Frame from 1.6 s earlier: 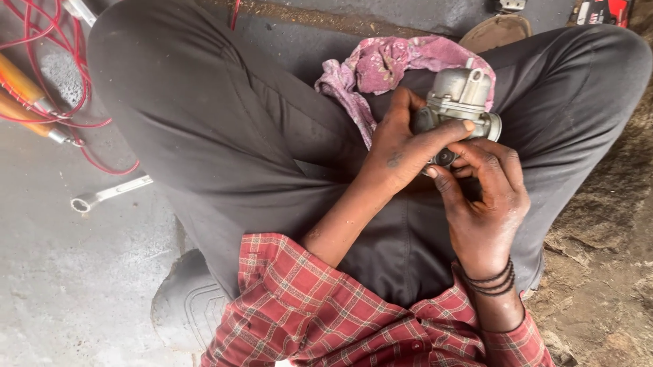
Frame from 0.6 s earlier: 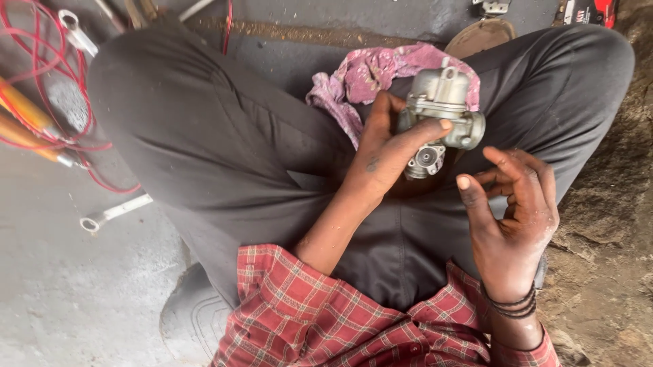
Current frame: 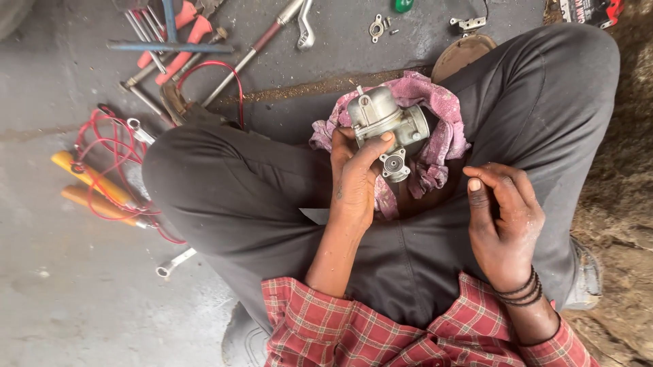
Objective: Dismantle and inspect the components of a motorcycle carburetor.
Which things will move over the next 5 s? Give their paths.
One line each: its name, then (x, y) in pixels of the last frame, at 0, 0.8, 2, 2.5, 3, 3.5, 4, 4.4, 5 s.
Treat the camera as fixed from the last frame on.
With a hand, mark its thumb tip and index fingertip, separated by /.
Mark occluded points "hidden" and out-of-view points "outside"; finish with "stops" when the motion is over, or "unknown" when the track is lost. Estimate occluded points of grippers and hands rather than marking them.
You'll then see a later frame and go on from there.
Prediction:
silver carburetor body: (386, 127) (347, 123) (344, 116) (355, 134) (361, 125) (352, 117) (349, 119) (347, 115) (349, 110)
small round metal cover with two ears: (377, 28) (377, 28) (401, 85) (399, 169) (425, 144) (435, 143) (454, 155) (447, 152) (432, 147)
left hand: (386, 138)/(367, 126) (348, 130)/(329, 132) (343, 120)/(326, 126) (356, 139)/(336, 142) (360, 136)/(340, 135) (352, 128)/(333, 123) (344, 127)/(335, 125) (340, 122)/(340, 110) (349, 121)/(330, 120)
right hand: (472, 180)/(470, 175) (484, 76)/(484, 63) (420, 103)/(415, 75) (421, 168)/(420, 139) (447, 151)/(452, 122) (442, 161)/(438, 129) (459, 166)/(457, 138) (453, 163)/(451, 128) (438, 161)/(432, 126)

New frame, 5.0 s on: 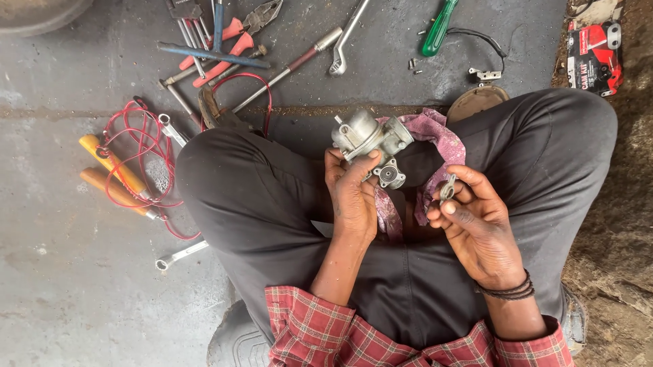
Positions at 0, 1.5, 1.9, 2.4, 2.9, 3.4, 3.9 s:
silver carburetor body: (371, 144) (380, 147) (383, 146) stops
small round metal cover with two ears: (447, 191) (404, 184) (401, 179) (401, 177) (394, 184) stops
left hand: (371, 154)/(352, 149) (387, 157)/(360, 154) (389, 158)/(363, 152) stops
right hand: (450, 204)/(448, 170) (424, 179)/(421, 165) (416, 175)/(414, 159) (416, 173)/(415, 157) (393, 198)/(404, 168) (394, 194)/(403, 175) (395, 193)/(410, 173)

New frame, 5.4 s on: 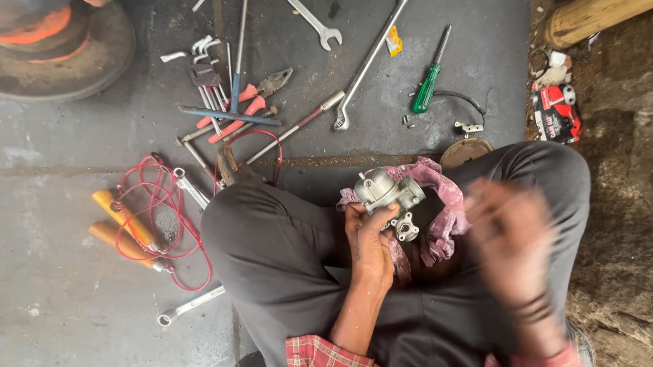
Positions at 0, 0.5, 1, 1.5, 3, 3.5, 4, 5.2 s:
silver carburetor body: (389, 198) (374, 191) (392, 200) (405, 215) (397, 217) (392, 215) (395, 214) (400, 206)
small round metal cover with two ears: (405, 227) (391, 220) (399, 231) (401, 250) (400, 245) (394, 250) (397, 250) hidden
metal bracket with black hose: (471, 127) (460, 123) (488, 190) (411, 255) (446, 234) (406, 245) (394, 254) (395, 248)
left hand: (390, 206)/(372, 202) (377, 203)/(356, 199) (390, 207)/(371, 202) (405, 218)/(384, 208) (398, 218)/(378, 213) (394, 221)/(382, 214) (399, 221)/(386, 210) (406, 213)/(387, 200)
right hand: (464, 206)/(473, 184) (469, 127)/(466, 121) (507, 205)/(502, 181) (442, 274)/(427, 254) (465, 251)/(456, 225) (426, 258)/(420, 240) (413, 261)/(408, 247) (417, 260)/(409, 245)

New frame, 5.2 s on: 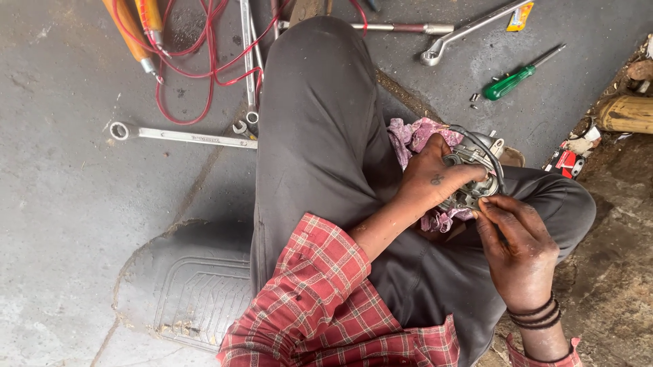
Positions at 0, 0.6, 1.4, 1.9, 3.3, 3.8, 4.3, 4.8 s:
silver carburetor body: (471, 168) (475, 164) (476, 163) (476, 165) (461, 145) stops
metal bracket with black hose: (468, 198) (474, 200) (471, 199) (471, 199) (527, 126) stops
left hand: (484, 175)/(451, 158) (487, 174)/(454, 158) (486, 173)/(455, 159) (484, 174)/(454, 160) (464, 150)/(437, 142) stops
right hand: (480, 218)/(485, 202) (483, 223)/(491, 206) (479, 222)/(488, 206) (477, 220)/(486, 204) (444, 191)/(481, 164) (447, 189)/(478, 162) stops

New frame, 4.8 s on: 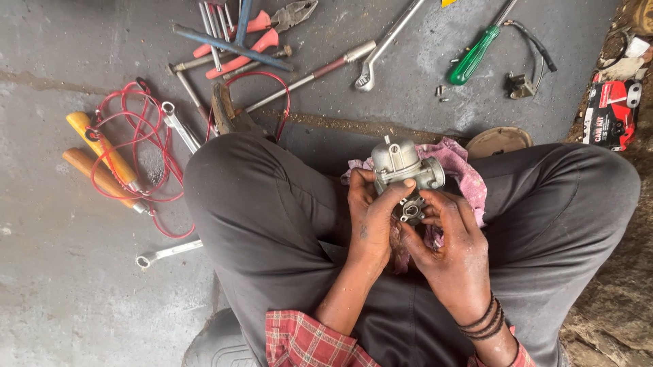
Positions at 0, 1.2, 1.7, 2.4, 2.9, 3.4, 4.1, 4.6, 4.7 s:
small round metal cover with two ears: (410, 210) (410, 207) (411, 205) (421, 211) (441, 225) (425, 216) (417, 209) stops
left hand: (406, 182)/(380, 177) (404, 180)/(382, 174) (403, 179)/(381, 175) (417, 186)/(395, 174) stops
right hand: (403, 227)/(423, 191) (402, 225)/(422, 187) (437, 245)/(476, 200) (415, 232)/(438, 204) (439, 235)/(454, 219) (425, 227)/(434, 213) (422, 220)/(432, 206) (416, 226)/(425, 203) (417, 227)/(425, 201)

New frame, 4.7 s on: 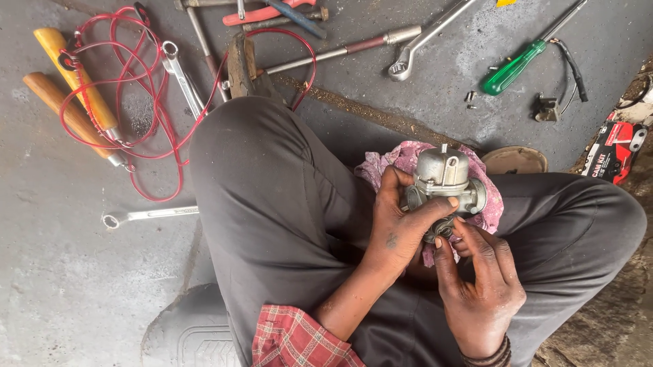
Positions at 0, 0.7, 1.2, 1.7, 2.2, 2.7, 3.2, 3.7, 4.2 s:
right hand: (439, 243)/(459, 220) (434, 239)/(475, 216) (435, 238)/(466, 216) (435, 238)/(458, 219) (446, 243)/(455, 227) (446, 244)/(457, 231) (448, 245)/(458, 231) (503, 267)/(495, 239) (431, 232)/(450, 211)

